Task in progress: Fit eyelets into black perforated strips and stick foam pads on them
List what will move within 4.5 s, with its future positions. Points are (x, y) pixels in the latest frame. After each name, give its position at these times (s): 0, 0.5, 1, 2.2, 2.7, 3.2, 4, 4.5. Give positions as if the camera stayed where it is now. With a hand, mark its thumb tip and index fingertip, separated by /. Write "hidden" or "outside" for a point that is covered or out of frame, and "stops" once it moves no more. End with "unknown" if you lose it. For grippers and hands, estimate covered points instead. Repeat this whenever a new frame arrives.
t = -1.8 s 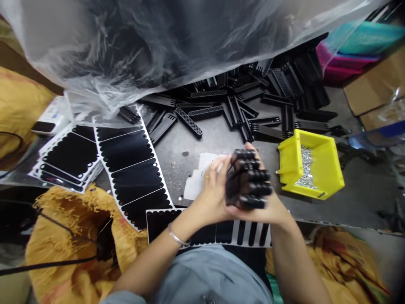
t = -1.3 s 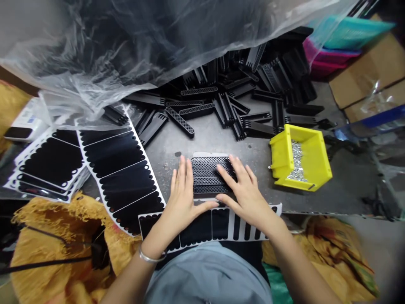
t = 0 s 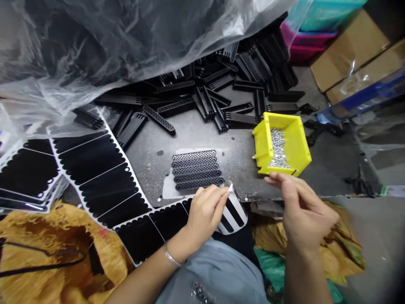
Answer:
short sheet of foam pads: (184, 216) (192, 221) (192, 221) (190, 218) (190, 221) (186, 220) stops
black foam pad: (273, 177) (198, 195) (183, 191) (199, 187) stops
black foam pad: (235, 213) hidden hidden (239, 210) (280, 202) (182, 183) (193, 181) (197, 180)
left hand: (226, 196)/(231, 194) (196, 195)/(198, 185) (174, 187)/(176, 193) (231, 203)/(243, 189) (230, 206)/(239, 198) (168, 181)/(172, 183) (176, 179)/(175, 184) (182, 189)/(183, 190)
right hand: (266, 189)/(261, 180) (219, 191)/(212, 186) (183, 194)/(180, 191) (241, 203)/(237, 192) (283, 207)/(282, 203) (183, 184)/(180, 183) (197, 185)/(193, 179) (229, 190)/(220, 181)

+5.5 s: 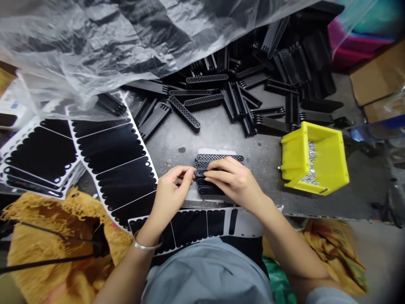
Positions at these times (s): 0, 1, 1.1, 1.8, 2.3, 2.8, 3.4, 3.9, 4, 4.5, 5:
short sheet of foam pads: (206, 224) (220, 225) (211, 230) (208, 223) (208, 223) (208, 223) (210, 226) (214, 228) (210, 225) (213, 222) (213, 222)
black foam pad: (202, 173) (217, 172) stops
black foam pad: (233, 221) (236, 224) (236, 224) (203, 166) (207, 165) (220, 164) stops
black foam pad: hidden hidden hidden hidden (225, 221) (225, 221) (230, 227) (244, 245) (295, 219) (199, 157) (215, 158)
left hand: (194, 171)/(196, 172) (219, 212)/(224, 212) (228, 224)/(233, 223) (192, 163)/(194, 163) (199, 161)/(194, 168) (196, 163)/(193, 166) (221, 220)/(228, 212) (223, 214)/(226, 219) (224, 214)/(229, 213) (191, 153)/(198, 155) (197, 154)/(197, 160)
right hand: (208, 178)/(203, 177) (244, 213)/(237, 205) (245, 221)/(236, 215) (205, 170)/(201, 170) (218, 171)/(213, 166) (245, 171)/(238, 166) (240, 219)/(231, 216) (256, 246)/(255, 248) (284, 228)/(285, 222) (203, 162)/(199, 161) (224, 159)/(220, 157)

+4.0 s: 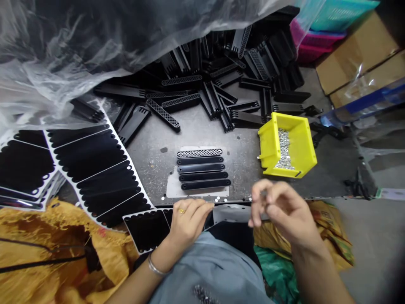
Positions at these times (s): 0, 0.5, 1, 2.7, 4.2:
black foam pad: (263, 201) (180, 156) (195, 155) hidden hidden
black perforated strip: (163, 115) (163, 115) (163, 115) (163, 115) (174, 167)
left hand: (207, 207)/(211, 206) (171, 153)/(179, 154) (178, 154)/(178, 159) unknown
right hand: (254, 210)/(254, 204) (183, 160)/(179, 160) (202, 155)/(199, 154) (171, 138)/(171, 116) (232, 181)/(224, 171)

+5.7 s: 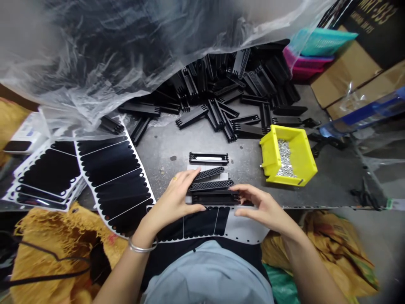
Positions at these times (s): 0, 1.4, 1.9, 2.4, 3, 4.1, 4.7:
black perforated strip: (212, 185) (210, 178) (213, 176) (213, 175) (213, 176) (208, 176) (208, 176)
black perforated strip: (215, 197) (211, 187) (213, 185) (211, 184) (214, 183) (209, 182) (209, 182)
pinch of metal eyelets: hidden hidden hidden (283, 156) (284, 155) (208, 175) (208, 175)
left hand: (206, 207)/(203, 168) (193, 173)/(195, 167) (209, 203)/(204, 159) (210, 200)/(196, 156) (212, 197)/(203, 160) (201, 173)/(206, 172) (182, 173)/(188, 170)
right hand: (233, 206)/(230, 190) (227, 151)/(217, 150) (232, 161)/(225, 147) (274, 164)/(269, 160) (284, 158)/(281, 158) (214, 168)/(211, 168) (226, 169)/(219, 165)

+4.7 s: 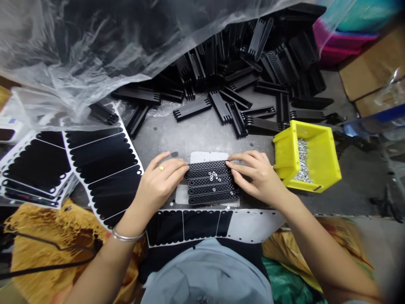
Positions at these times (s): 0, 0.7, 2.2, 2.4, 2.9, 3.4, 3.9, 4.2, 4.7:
left hand: (184, 173)/(191, 170) (183, 178)/(189, 171) (198, 178)/(200, 176) (185, 181)/(190, 177) (184, 182)/(190, 176) (182, 187)/(192, 175) (212, 194)/(218, 191) (194, 186)/(198, 184) (189, 186)/(195, 184)
right hand: (234, 171)/(225, 166) (229, 172)/(227, 171) (238, 190)/(235, 180) (229, 185)/(227, 181) (234, 184)/(234, 185) (240, 200)/(236, 190) (236, 196)/(235, 194) (242, 205)/(237, 198) (217, 183)/(215, 181)

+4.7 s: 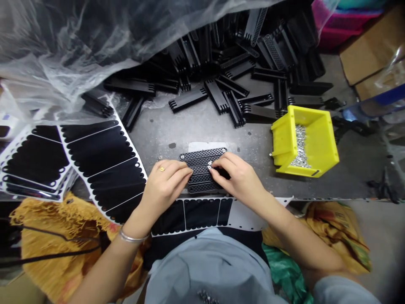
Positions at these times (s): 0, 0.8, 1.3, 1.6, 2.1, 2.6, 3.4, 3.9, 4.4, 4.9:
black foam pad: hidden hidden hidden hidden (227, 215) (227, 215) (260, 227) (194, 189) (208, 185) (214, 184)
black perforated strip: (202, 162) (202, 162) (211, 161) (211, 161) (202, 162) (207, 161) stops
black perforated strip: (201, 170) (201, 170) (213, 168) (213, 169) (201, 170) (212, 168) stops
black perforated strip: (202, 178) (202, 178) (213, 178) (213, 177) (204, 177) (210, 176) stops
pinch of metal eyelets: (210, 165) (209, 163) (209, 163) (209, 163) (206, 162) (305, 161) hidden hidden hidden hidden
left hand: (187, 176)/(192, 173) (182, 178)/(194, 174) (200, 192)/(191, 153) (194, 183)/(194, 151) (209, 189)/(195, 148) (220, 200)/(219, 169) (220, 203)/(223, 202) (181, 187)/(185, 189) (187, 185)/(186, 192) (194, 197)/(189, 196)
right hand: (214, 171)/(213, 170) (209, 171)/(206, 171) (195, 203)/(190, 195) (194, 209)/(190, 197) (209, 176)/(199, 170) (302, 166)/(295, 158) (264, 234)/(266, 228) (202, 193)/(195, 192) (226, 186)/(220, 183) (247, 194)/(237, 189)

